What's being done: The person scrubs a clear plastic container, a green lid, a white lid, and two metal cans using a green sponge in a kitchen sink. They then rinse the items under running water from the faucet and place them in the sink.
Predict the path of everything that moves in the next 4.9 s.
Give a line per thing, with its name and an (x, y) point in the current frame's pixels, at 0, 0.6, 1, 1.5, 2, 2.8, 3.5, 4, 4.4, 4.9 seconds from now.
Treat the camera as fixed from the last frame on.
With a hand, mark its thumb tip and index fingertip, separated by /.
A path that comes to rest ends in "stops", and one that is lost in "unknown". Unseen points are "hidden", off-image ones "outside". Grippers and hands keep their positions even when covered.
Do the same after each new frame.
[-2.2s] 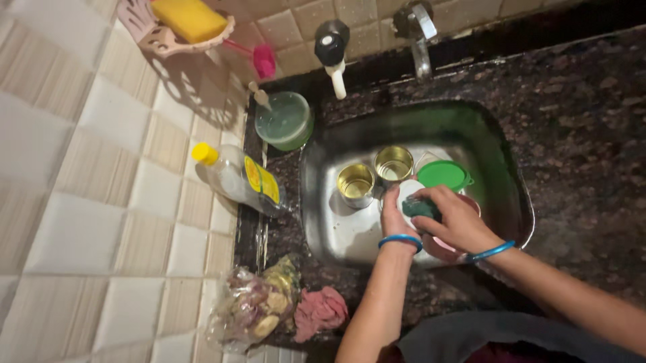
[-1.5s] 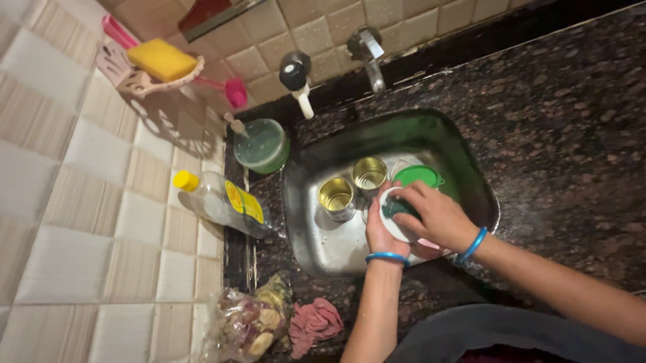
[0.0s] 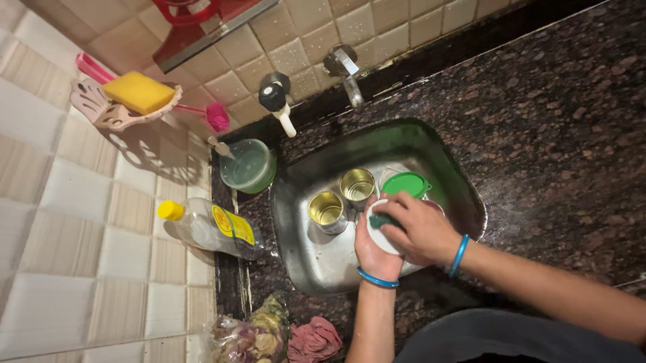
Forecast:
white round lid: (383, 228) (377, 224) (374, 228) (371, 228) (376, 231) (377, 226) (379, 223) (358, 219) (352, 227) (343, 222)
green sponge with steel scrubber: (381, 220) (388, 218) (376, 217) (376, 217) (375, 213) (377, 208) (405, 196) (378, 231) (375, 213) (367, 218)
left hand: (358, 214)/(373, 197) (347, 217)/(362, 196) (354, 212)/(371, 193) (353, 212)/(370, 192) (355, 214)/(372, 194) (353, 212)/(368, 191) (344, 207)/(361, 198) (339, 205)/(360, 185) (342, 208)/(361, 187) (332, 205)/(351, 184)
right hand: (385, 233)/(378, 210) (387, 229)/(383, 205) (381, 228)/(374, 204) (381, 227)/(373, 204) (378, 226)/(371, 203) (381, 221)/(372, 197) (396, 216)/(395, 191) (379, 244)/(378, 217) (381, 218)/(380, 203) (369, 226)/(367, 211)

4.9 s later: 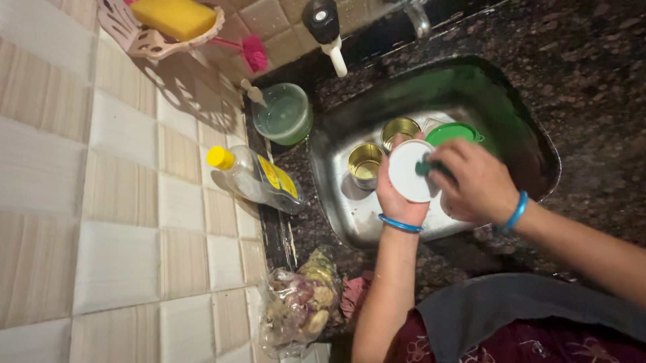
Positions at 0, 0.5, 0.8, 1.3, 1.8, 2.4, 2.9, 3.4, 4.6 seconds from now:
white round lid: (412, 171) (404, 172) (412, 190) (412, 167) stops
green sponge with steel scrubber: (428, 168) (429, 193) (432, 204) (433, 194) (432, 159) (446, 146) hidden hidden (451, 177)
metal can with white and brown label: (364, 165) (364, 165) (364, 165) (364, 159) (401, 177) (427, 183) (426, 180) (444, 185) (434, 174)
left hand: (382, 156)/(402, 133) (379, 161)/(393, 147) (392, 169)/(405, 167) (380, 171)/(372, 160) (378, 161)/(379, 163) (389, 143)/(395, 158) (361, 144)/(380, 166) (401, 145)/(401, 163) (443, 203)/(418, 146)
right hand: (429, 178)/(428, 161) (428, 211)/(426, 186) (437, 212)/(435, 200) (433, 202)/(431, 188) (434, 172)/(427, 150) (433, 195)/(427, 132) (455, 162)/(430, 155) (464, 153)/(433, 143) (452, 152)/(440, 160)

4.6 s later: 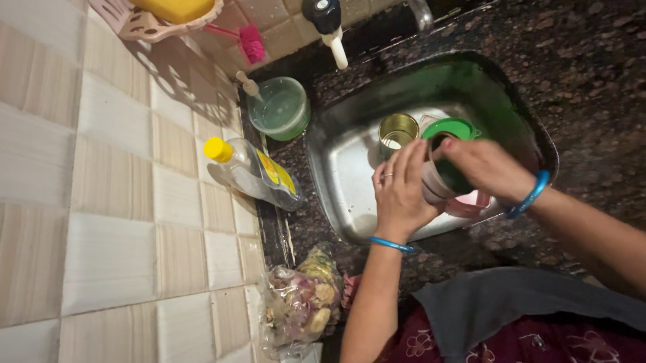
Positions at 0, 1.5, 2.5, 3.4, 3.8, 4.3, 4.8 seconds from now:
green sponge with steel scrubber: (453, 173) (443, 190) (442, 173) (445, 136) (441, 151) (472, 151) (487, 189)
metal can with white and brown label: (440, 169) (409, 183) (363, 175) stops
metal can with green label: (399, 134) (399, 134) (395, 126) (439, 147) (461, 178) (481, 173) (462, 157)
left hand: (446, 200)/(422, 142) (430, 208)/(450, 169) (400, 147)/(396, 140) (415, 121)/(416, 137) (424, 131)/(428, 144) (487, 144)/(463, 160) (400, 146)/(408, 157)
right hand: (455, 148)/(441, 156) (435, 213)/(430, 193) (441, 174)/(434, 162) (459, 120)/(443, 112) (452, 139)/(438, 127) (487, 139)/(483, 143) (489, 136)/(455, 148)

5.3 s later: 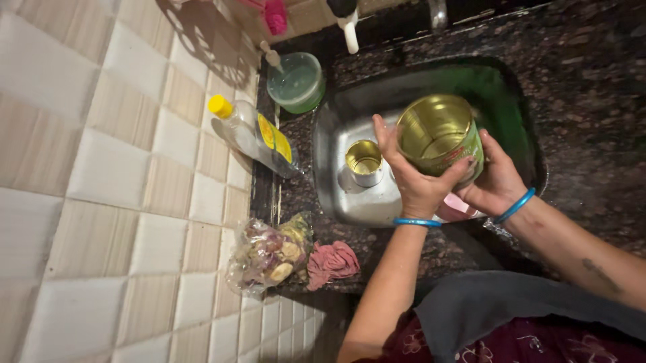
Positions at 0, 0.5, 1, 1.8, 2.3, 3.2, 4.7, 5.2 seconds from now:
green sponge with steel scrubber: (482, 164) (503, 130) hidden hidden hidden hidden hidden hidden
metal can with green label: (440, 139) (431, 156) (441, 175) (433, 162) (429, 163) (428, 167) (422, 158) (420, 156)
left hand: (470, 162)/(404, 127) (448, 184)/(395, 135) (445, 206)/(425, 148) (405, 156)/(408, 148) (391, 161)/(399, 151) (387, 154)/(400, 147) (393, 143)/(400, 137) (390, 140)/(394, 136)
right hand: (483, 130)/(448, 133) (506, 127)/(514, 115) (448, 222)/(435, 200) (429, 208)/(423, 188) (436, 205)/(431, 200) (433, 207)/(437, 203) (419, 185)/(416, 171) (420, 182)/(423, 171)

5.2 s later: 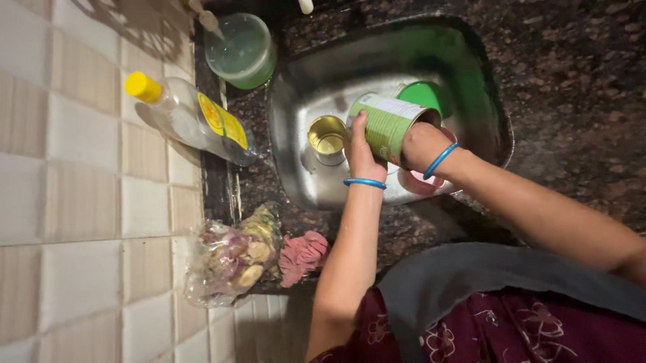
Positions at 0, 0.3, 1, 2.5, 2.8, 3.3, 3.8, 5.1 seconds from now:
green sponge with steel scrubber: hidden (390, 156) hidden (390, 144) (395, 146) hidden hidden (325, 52)
metal can with green label: (393, 129) (380, 127) (390, 118) (382, 131) (379, 123) (377, 146) (366, 143) (348, 115)
left hand: (361, 113)/(363, 108) (348, 111)/(360, 104) (359, 104)/(381, 101) (363, 115)/(375, 115) (360, 112)/(375, 111) (361, 134)/(376, 137) (354, 136)/(364, 136) (293, 19)/(293, 19)
right hand: (392, 156)/(394, 144) (387, 169)/(378, 142) (380, 164)/(375, 140) (378, 161)/(370, 146) (389, 130)/(383, 130) (369, 158)/(366, 158) (367, 160)/(361, 158) (318, 17)/(307, 22)

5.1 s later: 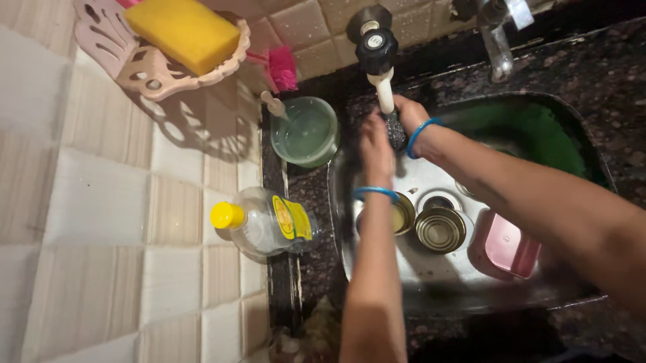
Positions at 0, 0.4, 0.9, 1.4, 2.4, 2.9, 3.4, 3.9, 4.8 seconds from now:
green sponge with steel scrubber: (396, 131) hidden hidden hidden (416, 153) (418, 147) (423, 146) (424, 138) hidden
left hand: (372, 111)/(369, 107) (379, 121)/(387, 130) (389, 111)/(402, 119) (433, 140)/(414, 142) (421, 136)/(417, 140) (400, 120)/(406, 125) (419, 129)/(416, 139) (414, 124)/(419, 130) (379, 92)/(395, 98)
right hand: (390, 99)/(378, 102) (376, 120)/(373, 117) (377, 91)/(394, 114) (376, 287)/(346, 257) (408, 181)/(407, 125) (417, 136)/(414, 120) (364, 224)/(349, 222) (405, 189)/(386, 167) (395, 148)/(393, 148)

